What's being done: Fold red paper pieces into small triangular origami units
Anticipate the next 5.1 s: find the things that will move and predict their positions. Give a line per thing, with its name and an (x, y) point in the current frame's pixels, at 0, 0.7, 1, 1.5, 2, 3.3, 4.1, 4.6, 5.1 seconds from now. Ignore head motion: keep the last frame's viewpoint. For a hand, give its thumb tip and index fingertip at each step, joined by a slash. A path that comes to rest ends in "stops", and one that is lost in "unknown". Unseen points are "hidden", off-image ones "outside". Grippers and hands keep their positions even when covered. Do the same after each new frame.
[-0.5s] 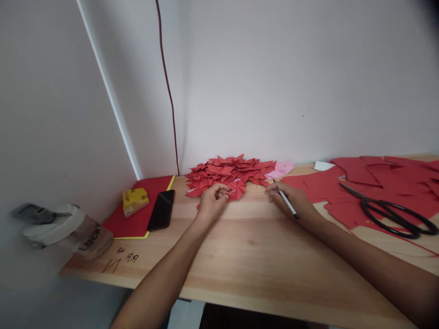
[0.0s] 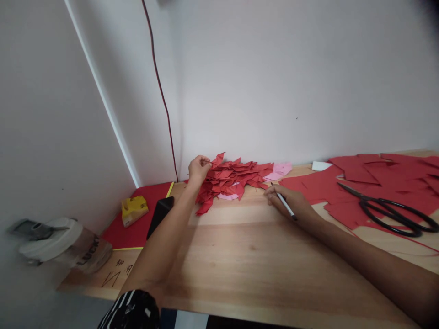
white marker pen with black tip: (285, 204) (309, 179) (305, 189) (307, 191) (299, 192) (293, 214) (300, 189) stops
red paper square: (299, 187) (299, 187) (296, 191) (296, 193) (292, 189) (265, 225) (259, 217) (250, 212) (246, 216)
left hand: (210, 165)/(209, 163) (224, 195)/(228, 194) (234, 213)/(241, 214) (236, 218)/(244, 220) (237, 218)/(244, 219) (246, 223)/(254, 214) (238, 217)/(247, 218) (249, 219)/(247, 213) (236, 207)/(236, 212)
right hand: (269, 195)/(267, 198) (298, 175)/(296, 170) (298, 189)/(300, 186) (295, 191)/(301, 189) (300, 190)/(295, 186) (272, 209)/(276, 212) (263, 212)/(255, 206) (262, 199)/(260, 203) (264, 193)/(273, 205)

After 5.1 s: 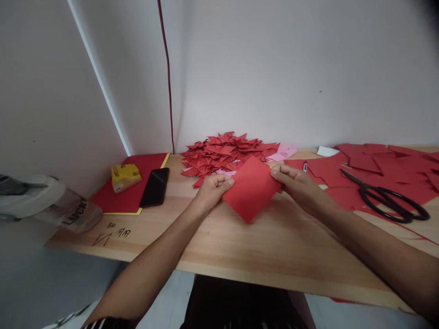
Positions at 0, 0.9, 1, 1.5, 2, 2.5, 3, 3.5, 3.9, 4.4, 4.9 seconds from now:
red paper square: (251, 189) (253, 191) (251, 191) (246, 195) (244, 192) (253, 188) (252, 195) (251, 189) (249, 192) (248, 201) (248, 202)
left hand: (237, 181)/(235, 187) (235, 182)/(231, 188) (234, 180)/(231, 185) (238, 187)/(236, 187) (236, 185)/(233, 184) (232, 186)/(237, 189) (237, 205)/(241, 200) (243, 196)/(239, 205) (246, 201)/(255, 195) (246, 208)/(250, 211) (243, 214)/(249, 214)
right hand: (270, 170)/(276, 182) (270, 172)/(276, 183) (268, 175)/(271, 184) (271, 169)/(264, 169) (262, 183)/(261, 186) (268, 179)/(271, 185) (269, 192)/(266, 192) (266, 190)/(271, 196) (265, 192)/(270, 196) (263, 195)/(272, 200) (263, 198)/(272, 204)

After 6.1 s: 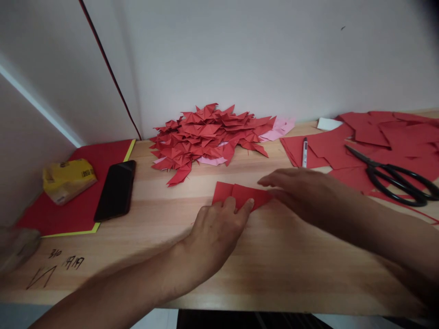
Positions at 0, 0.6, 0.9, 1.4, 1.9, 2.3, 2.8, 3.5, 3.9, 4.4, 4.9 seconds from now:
red paper square: (239, 196) (240, 194) (238, 194) (235, 196) (225, 204) (222, 209) (227, 220) (240, 237) (244, 263) (248, 241) (255, 220)
left hand: (231, 218)/(248, 203) (230, 217)/(246, 200) (231, 217)/(246, 200) (246, 214)/(254, 198) (238, 230)/(252, 211) (238, 238)/(258, 221) (230, 278)/(235, 243) (207, 263)/(216, 237) outside/(253, 283) (235, 250)/(238, 248) (248, 176)/(243, 182)
right hand: (271, 193)/(262, 195) (271, 236)/(255, 209) (279, 223)/(269, 196) (279, 220)/(268, 195) (280, 218)/(267, 195) (265, 255)/(252, 218) (267, 253)/(255, 222) (311, 322)/(282, 287) (307, 325)/(278, 303) (278, 260)/(254, 237) (252, 187)/(265, 201)

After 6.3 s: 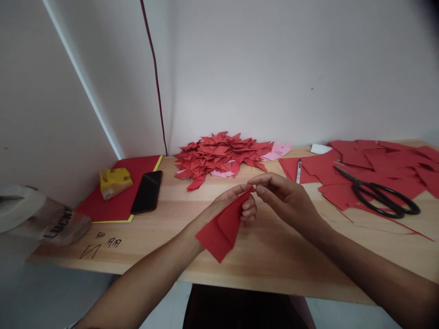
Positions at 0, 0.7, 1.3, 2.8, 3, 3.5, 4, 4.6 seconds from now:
red paper square: (224, 228) (224, 223) (239, 205) (240, 185) (240, 185) (238, 186) (236, 187) (234, 185)
left hand: (250, 186)/(252, 195) (250, 190)/(255, 196) (242, 194)/(237, 178) (234, 185)/(227, 180) (234, 184)/(225, 176) (230, 182)/(227, 183) (228, 181)/(224, 182) (224, 180)/(220, 181)
right hand: (256, 187)/(249, 185) (254, 188)/(256, 196) (262, 177)/(266, 184) (267, 170)/(272, 177) (267, 170)/(271, 178) (261, 175)/(264, 177) (257, 183)/(257, 175) (259, 179)/(262, 184)

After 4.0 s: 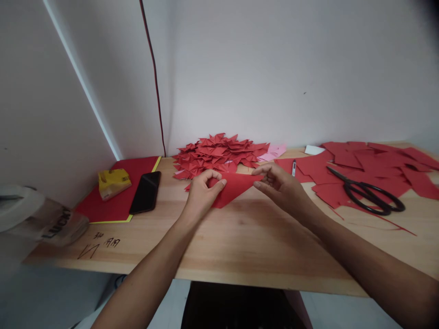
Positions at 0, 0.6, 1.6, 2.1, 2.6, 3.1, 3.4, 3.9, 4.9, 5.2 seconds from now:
red paper square: (233, 186) (231, 185) (232, 189) (234, 195) (238, 194) (239, 197) (241, 198) (231, 196) (231, 186) (237, 185)
left hand: (225, 181)/(221, 182) (222, 180)/(218, 181) (223, 182)/(221, 184) (225, 189)/(227, 186) (238, 198)/(230, 173) (235, 197)/(238, 180) (234, 198)/(243, 185) (242, 212)/(259, 201) (249, 215)/(253, 196) (239, 203)/(236, 179)
right hand: (254, 182)/(253, 175) (255, 179)/(258, 183) (257, 184)/(263, 187) (262, 197)/(262, 199) (263, 197)/(263, 199) (260, 194)/(262, 199) (258, 193)/(261, 198) (259, 192)/(261, 197) (258, 191)/(261, 194) (260, 190)/(263, 194)

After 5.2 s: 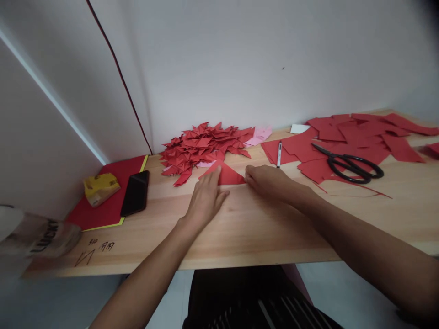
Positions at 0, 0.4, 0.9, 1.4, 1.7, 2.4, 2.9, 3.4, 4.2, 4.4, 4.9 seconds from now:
red paper square: (224, 175) (230, 182) (230, 183) (228, 183) (229, 184) (229, 182) (230, 184) (229, 184) (222, 186) stops
left hand: (227, 192)/(222, 168) (224, 188)/(223, 165) (223, 191)/(238, 184) (235, 197)/(246, 187) (235, 197)/(248, 187) (230, 192)/(235, 193) (228, 191)/(236, 192) (224, 191)/(227, 194) (245, 222)/(236, 194) (232, 225)/(226, 198) (229, 225)/(224, 199)
right hand: (247, 176)/(251, 179) (253, 178)/(255, 184) (251, 179)/(254, 181) (253, 178)/(253, 182) (259, 176)/(256, 180) (239, 214)/(234, 193) (258, 203)/(255, 186) (240, 214)/(238, 194) (244, 211)/(237, 195) (241, 212)/(237, 194) (234, 217)/(230, 195)

